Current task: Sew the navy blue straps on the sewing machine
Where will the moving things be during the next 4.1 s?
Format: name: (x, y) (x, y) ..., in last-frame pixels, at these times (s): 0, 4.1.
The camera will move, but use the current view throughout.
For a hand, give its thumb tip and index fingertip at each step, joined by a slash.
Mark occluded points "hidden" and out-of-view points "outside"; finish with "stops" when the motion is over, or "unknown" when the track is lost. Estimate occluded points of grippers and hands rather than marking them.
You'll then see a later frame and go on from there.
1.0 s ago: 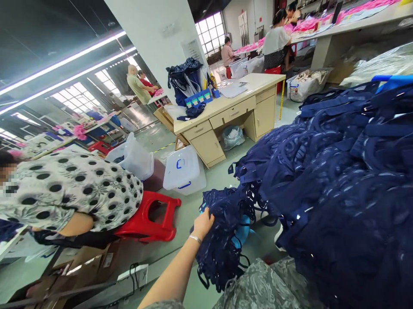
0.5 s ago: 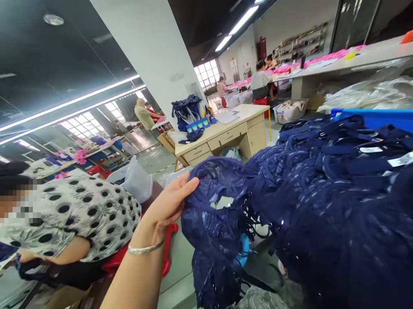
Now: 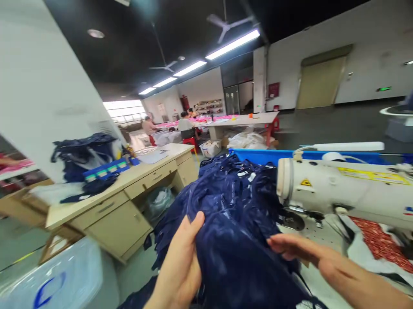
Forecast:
navy blue mesh garment with straps: (236, 257) (265, 229)
left hand: (206, 214)/(203, 206) (270, 188)/(277, 179)
right hand: (308, 277)/(274, 240) (280, 228)/(268, 223)

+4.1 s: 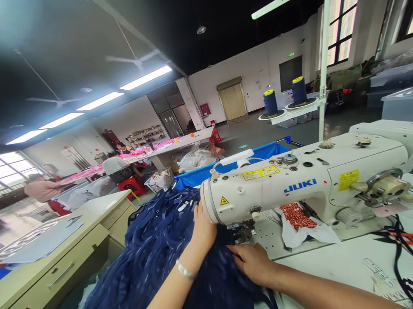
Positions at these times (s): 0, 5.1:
navy blue mesh garment with straps: (219, 273) (233, 289)
left hand: (213, 214)/(218, 201) (228, 236)/(239, 236)

